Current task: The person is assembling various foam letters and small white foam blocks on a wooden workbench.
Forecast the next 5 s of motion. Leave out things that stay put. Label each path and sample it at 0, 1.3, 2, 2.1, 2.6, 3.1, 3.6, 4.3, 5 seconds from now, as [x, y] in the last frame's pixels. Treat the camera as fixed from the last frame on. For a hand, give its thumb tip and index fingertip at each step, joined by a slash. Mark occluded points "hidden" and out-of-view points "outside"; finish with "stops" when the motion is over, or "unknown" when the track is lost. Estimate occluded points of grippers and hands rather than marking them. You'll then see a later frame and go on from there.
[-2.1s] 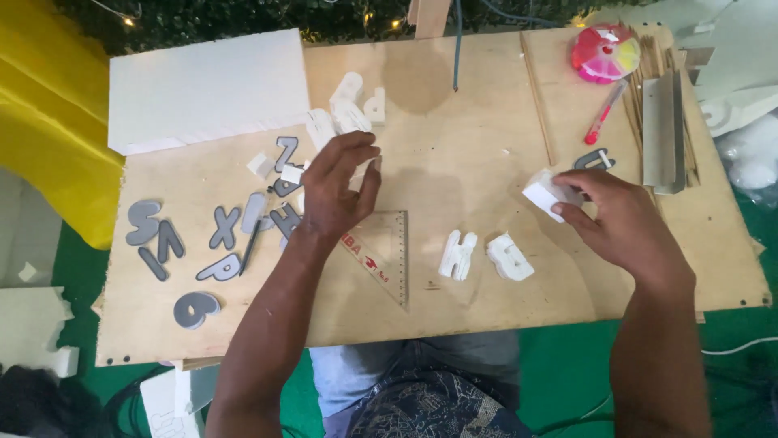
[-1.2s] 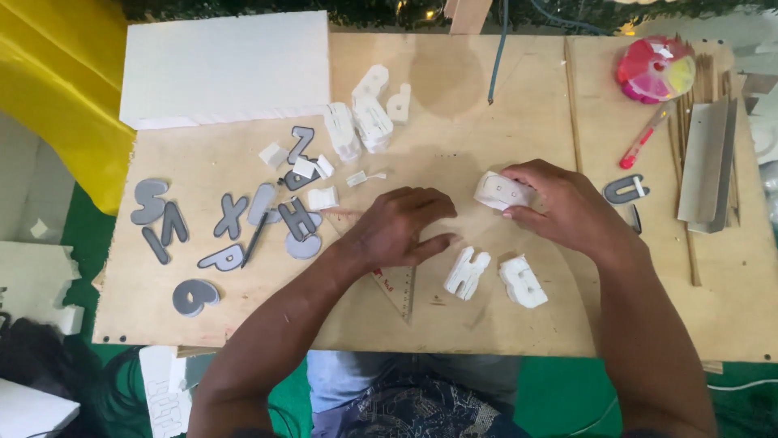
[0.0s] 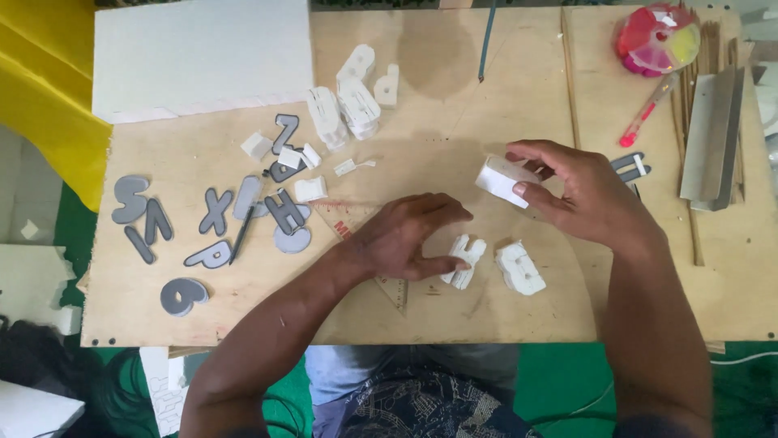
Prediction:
white foam block: [507, 181] [560, 193] stops
white foam letter H: [464, 260] [454, 236] [446, 237] [448, 233] [517, 268] [512, 260] stops
white foam letter B: [520, 268] [520, 269] [512, 255] [516, 223] [510, 166] [465, 173] [450, 166] [448, 161] [446, 158]
left hand: [464, 267]/[470, 216] [448, 270]/[469, 208] [446, 264]/[469, 207] [447, 263]/[471, 203] [513, 300]/[537, 246] [442, 185]/[434, 175] [428, 193]/[433, 167] [446, 213]/[440, 161] [452, 218]/[440, 158]
right hand: [517, 190]/[507, 154] [508, 271]/[521, 241] [511, 251]/[508, 234] [531, 227]/[522, 204] [523, 168]/[530, 135] [484, 167]/[469, 144] [471, 187]/[459, 158] [473, 197]/[460, 157] [475, 193]/[456, 154]

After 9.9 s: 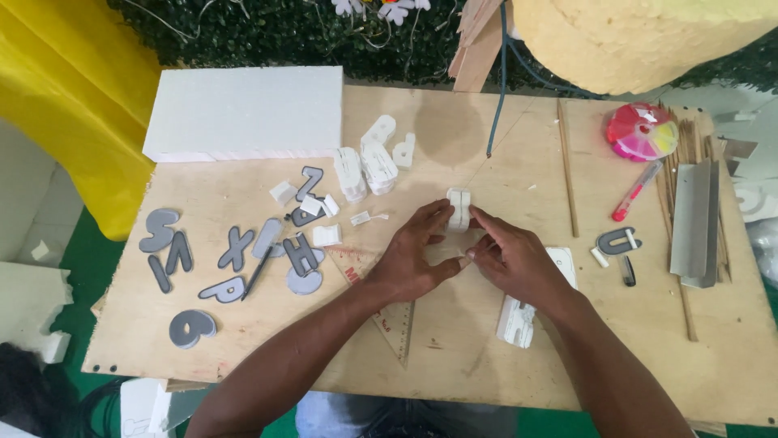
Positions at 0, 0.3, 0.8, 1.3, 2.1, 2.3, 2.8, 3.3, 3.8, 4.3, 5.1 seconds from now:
left hand: [463, 265]/[451, 208] [464, 264]/[452, 209] [465, 261]/[453, 205] [466, 260]/[453, 204] [468, 256]/[452, 202] [467, 255]/[452, 202] [466, 253]/[453, 201] stops

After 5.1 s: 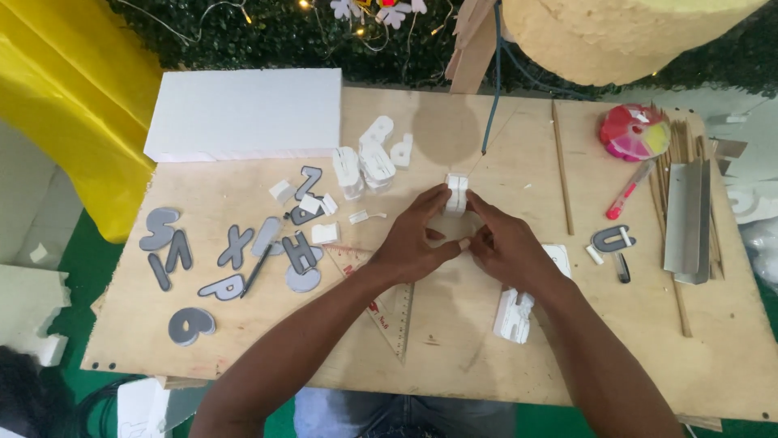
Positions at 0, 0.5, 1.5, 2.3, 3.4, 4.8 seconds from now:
left hand: [467, 245]/[449, 191] [468, 242]/[449, 190] [469, 240]/[452, 187] [466, 238]/[451, 184] [446, 240]/[452, 179] [443, 237]/[450, 176]

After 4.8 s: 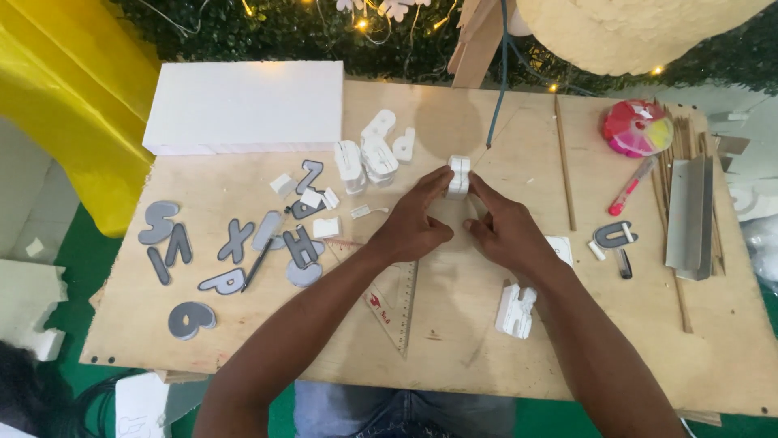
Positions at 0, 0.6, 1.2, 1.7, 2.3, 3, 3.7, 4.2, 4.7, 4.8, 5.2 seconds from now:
white foam letter B: [458, 175] [457, 174] [457, 171] [457, 170] [455, 167] [454, 159] [441, 151] [439, 153] [418, 205] [415, 215] [418, 227]
white foam letter B slice: hidden hidden hidden hidden hidden hidden [467, 155] [471, 156] [471, 156] [469, 156] [479, 176]
left hand: [444, 232]/[451, 171] [442, 230]/[450, 169] [439, 226]/[450, 167] [441, 224]/[449, 166] [444, 221]/[449, 162] [444, 219]/[446, 159] [440, 200]/[440, 155] [439, 203]/[434, 163] [398, 226]/[405, 212] [394, 228]/[400, 218] [396, 237]/[394, 228]
right hand: [476, 227]/[476, 179] [474, 225]/[475, 177] [476, 222]/[475, 175] [477, 221]/[475, 174] [476, 217]/[473, 171] [471, 212]/[467, 165] [480, 199]/[470, 168] [480, 196]/[472, 175] [490, 188]/[480, 164] [488, 185]/[476, 148] [491, 186]/[486, 164]

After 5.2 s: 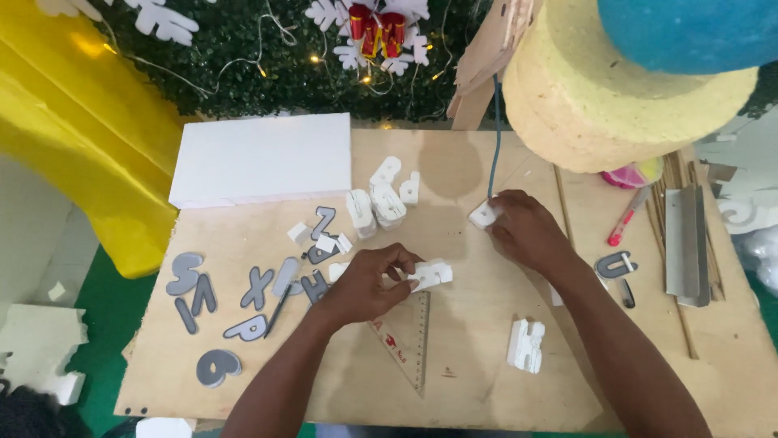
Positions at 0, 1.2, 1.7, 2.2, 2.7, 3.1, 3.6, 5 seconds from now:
white foam block: [557, 296] [557, 296] [557, 296] [557, 296] [557, 296] [557, 296] [546, 274] [494, 287]
white foam letter B: [430, 275] [455, 293] [455, 293] [376, 213] [359, 209] stops
left hand: [410, 285]/[408, 276] [445, 320]/[460, 297] [444, 313]/[455, 294] [384, 236]/[363, 225] [376, 228]/[356, 213] [383, 227]/[364, 209] [420, 267]/[423, 260] [441, 302]/[448, 281]
right hand: [496, 226]/[490, 205] [459, 312]/[453, 275] [455, 310]/[453, 276] [466, 314]/[462, 282] [492, 297]/[485, 274] [596, 266]/[594, 246] [542, 290]/[551, 247] [510, 293]/[500, 254]

